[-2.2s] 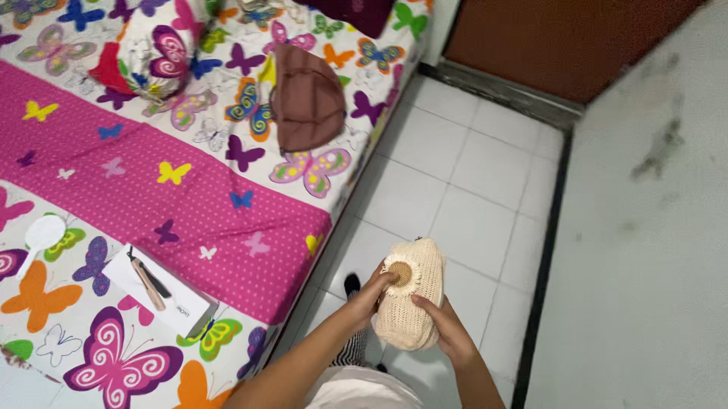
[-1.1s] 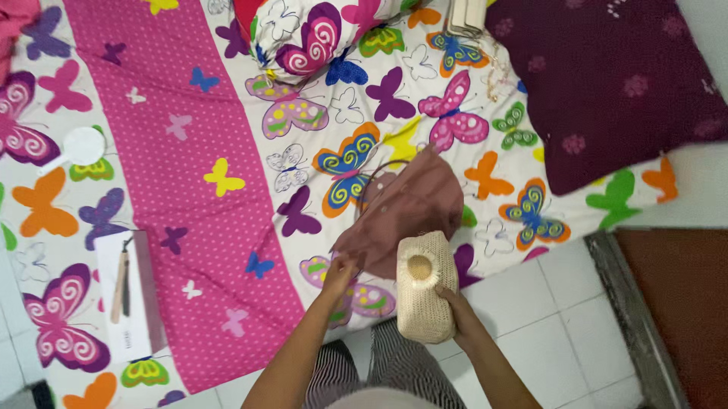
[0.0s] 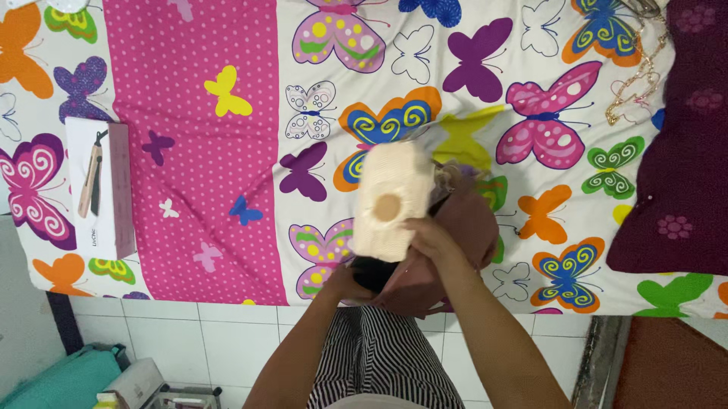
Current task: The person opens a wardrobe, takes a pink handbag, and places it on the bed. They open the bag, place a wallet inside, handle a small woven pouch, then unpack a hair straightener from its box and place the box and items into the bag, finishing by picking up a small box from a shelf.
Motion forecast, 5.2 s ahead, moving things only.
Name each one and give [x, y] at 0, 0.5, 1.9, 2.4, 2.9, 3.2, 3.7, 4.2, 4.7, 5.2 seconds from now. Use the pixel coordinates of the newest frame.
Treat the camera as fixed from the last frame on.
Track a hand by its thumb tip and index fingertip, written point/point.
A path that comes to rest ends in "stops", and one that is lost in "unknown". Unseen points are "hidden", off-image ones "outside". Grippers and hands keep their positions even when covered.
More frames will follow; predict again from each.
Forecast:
cream woven pouch: [391, 201] [387, 262] hidden hidden hidden hidden hidden hidden hidden hidden
pink handbag: [438, 250] [389, 250] [377, 241] [394, 219] stops
white LivChic box sleeve: [98, 187] [98, 187] [98, 187] [98, 187] [107, 191] [118, 179] [206, 175] [232, 157] [229, 167] [287, 152]
left hand: [376, 302]/[370, 263] [343, 286]/[328, 241] [266, 289]/[245, 246] [151, 250]/[144, 251] [100, 249]/[116, 244] [109, 244]/[114, 241] [150, 200]/[146, 182] [158, 178]/[164, 169] [147, 181]/[164, 182] [127, 200]/[141, 202]
right hand: [403, 225]/[393, 210] [416, 285]/[398, 236] [369, 272]/[383, 254] [193, 266]/[204, 254] [116, 164]/[125, 141] [123, 142]/[136, 115] [247, 186]/[276, 179] [283, 147]/[295, 141] [281, 155]/[287, 156] [330, 126]/[335, 126]

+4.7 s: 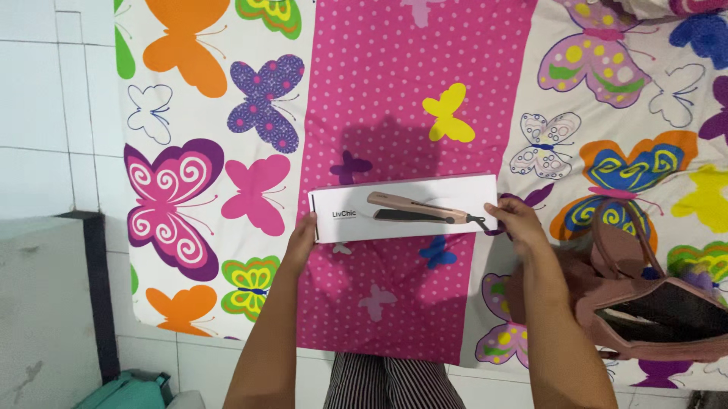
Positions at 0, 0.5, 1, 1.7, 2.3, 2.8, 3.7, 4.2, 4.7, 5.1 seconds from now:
white LivChic box sleeve: [404, 209] [475, 200] [564, 185] [409, 126] stops
white inner box tray: hidden [323, 223] [306, 228] [397, 206] [392, 203] [388, 213] [381, 223] outside stops
rose gold hair straightener with cord: hidden [321, 213] [321, 213] [374, 189] [379, 190] [406, 250] outside hidden hidden hidden
left hand: [311, 215]/[316, 215] [267, 231]/[273, 231] [220, 248]/[226, 249] [315, 228]/[312, 212] [313, 229]/[305, 208] [302, 234]/[299, 218] [325, 235]/[309, 207] outside outside unknown
right hand: [489, 208]/[494, 210] [571, 186]/[585, 188] [706, 197]/[703, 194] [406, 199]/[410, 175] [414, 212]/[421, 204] [461, 283]/[470, 265] outside outside unknown

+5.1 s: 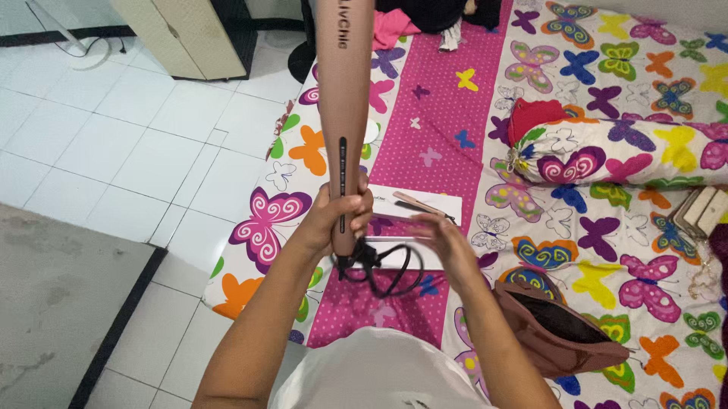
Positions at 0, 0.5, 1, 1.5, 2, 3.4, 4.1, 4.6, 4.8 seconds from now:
pink handbag: [552, 329] [552, 329] [552, 329] [552, 329] [552, 329] [494, 304] [508, 304] [511, 305] [499, 323]
rose gold hair straightener with cord: [345, 119] [350, 127] [363, 136] [436, 180] [459, 245] [627, 252] [514, 304] [496, 312] hidden
left hand: [359, 200]/[363, 189] [354, 195]/[376, 187] [358, 232]/[379, 221] [414, 257]/[415, 223] [419, 301]/[426, 264] [483, 299]/[477, 285] [506, 303]/[497, 278] [511, 301]/[497, 274] [479, 307]/[473, 304]
right hand: [438, 224]/[420, 214] [356, 280]/[350, 272] [439, 262]/[430, 255] [452, 250]/[427, 234] [435, 296]/[431, 251] [600, 265]/[602, 255] [536, 325]/[531, 303] [522, 329]/[519, 322] [516, 336]/[511, 326]

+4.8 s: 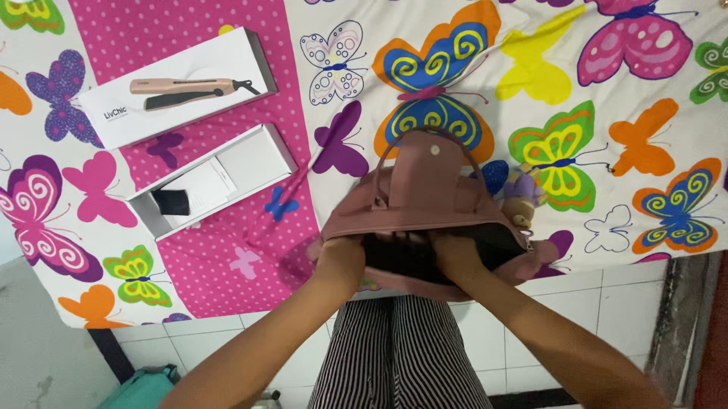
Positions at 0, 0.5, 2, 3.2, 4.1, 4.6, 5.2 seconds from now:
pink handbag: [423, 225] [428, 227] [414, 244] stops
white LivChic box sleeve: [179, 89] [179, 89] [179, 89] [172, 105] [271, 295] [346, 317] [426, 311]
white inner box tray: [213, 182] [213, 182] [213, 182] [187, 217] outside outside outside
left hand: [356, 268]/[350, 264] [365, 279]/[362, 265] [238, 385]/[219, 359] [146, 255]/[148, 259] outside outside outside
right hand: [438, 248]/[433, 232] [415, 245]/[417, 224] [311, 238]/[315, 236] [253, 92]/[265, 101] [529, 261]/[495, 203] [647, 276]/[587, 195] [563, 259]/[523, 206]

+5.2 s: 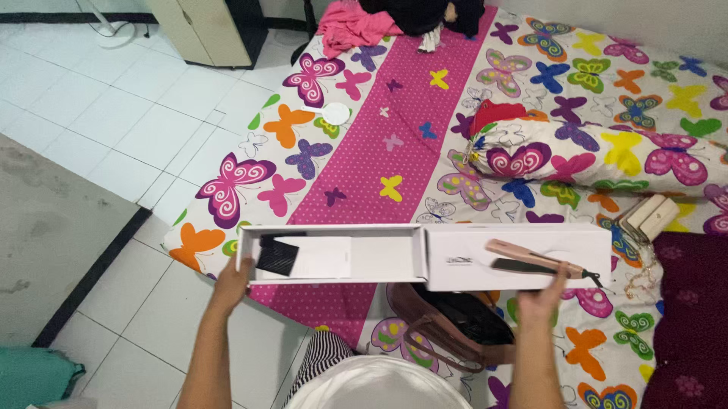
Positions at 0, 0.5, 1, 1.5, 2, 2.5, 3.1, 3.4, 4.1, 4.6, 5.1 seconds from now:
white LivChic box sleeve: [518, 257] [530, 247] [534, 218] [529, 225] [514, 150] [428, 190] [320, 225] [227, 227] [155, 186] [182, 161] [174, 170]
white inner box tray: [332, 254] [356, 273] [354, 274] [351, 272] [362, 254] [328, 263] hidden hidden hidden hidden hidden
left hand: [249, 256]/[248, 254] [273, 282]/[273, 273] [273, 288]/[273, 285] [270, 284]/[271, 282] [299, 304]/[295, 293] [306, 277]/[295, 268] [293, 299]/[289, 289] [213, 306]/[200, 306] [178, 259]/[164, 267] [125, 256]/[110, 266] [23, 314]/[14, 340]
right hand: [569, 264]/[553, 252] [537, 257]/[566, 255] [538, 233]/[581, 229] [532, 242]/[579, 249] [520, 164]/[566, 157] [440, 208]/[480, 199] [362, 239]/[393, 220] [336, 183]/[344, 179] [207, 222]/[229, 216] [218, 195]/[228, 192] [68, 259]/[70, 262]

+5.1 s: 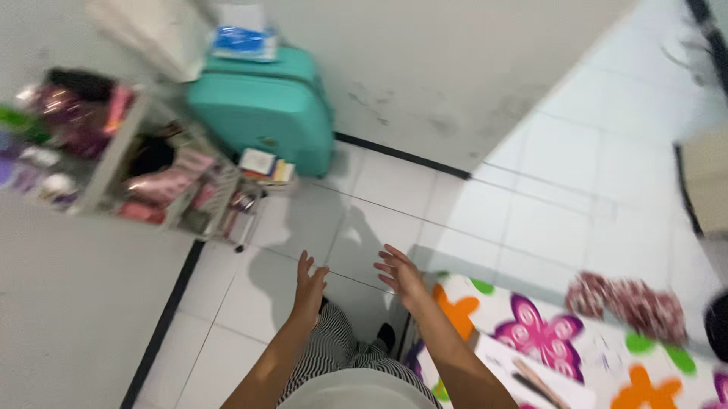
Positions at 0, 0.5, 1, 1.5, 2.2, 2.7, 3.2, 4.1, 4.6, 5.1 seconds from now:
small blue and white box: [258, 162] [258, 162] [258, 162] [258, 162] [258, 162] [258, 162] [258, 162] [249, 134] [267, 132] [220, 60]
left hand: [326, 268]/[304, 252] [212, 235]/[199, 233] [149, 199]/[148, 204] [182, 155]/[179, 166] [243, 141]/[237, 151] [250, 150]/[250, 156] [243, 148]/[247, 151] [253, 154]/[254, 160] [259, 128]/[249, 126] [216, 86]/[202, 52]
right hand: [388, 258]/[385, 246] [264, 206]/[262, 203] [180, 158]/[185, 160] [206, 136]/[210, 139] [235, 123]/[248, 113] [239, 116]/[250, 114] [248, 119]/[254, 114] [268, 130]/[273, 126] [268, 110]/[263, 86] [240, 58]/[228, 30]

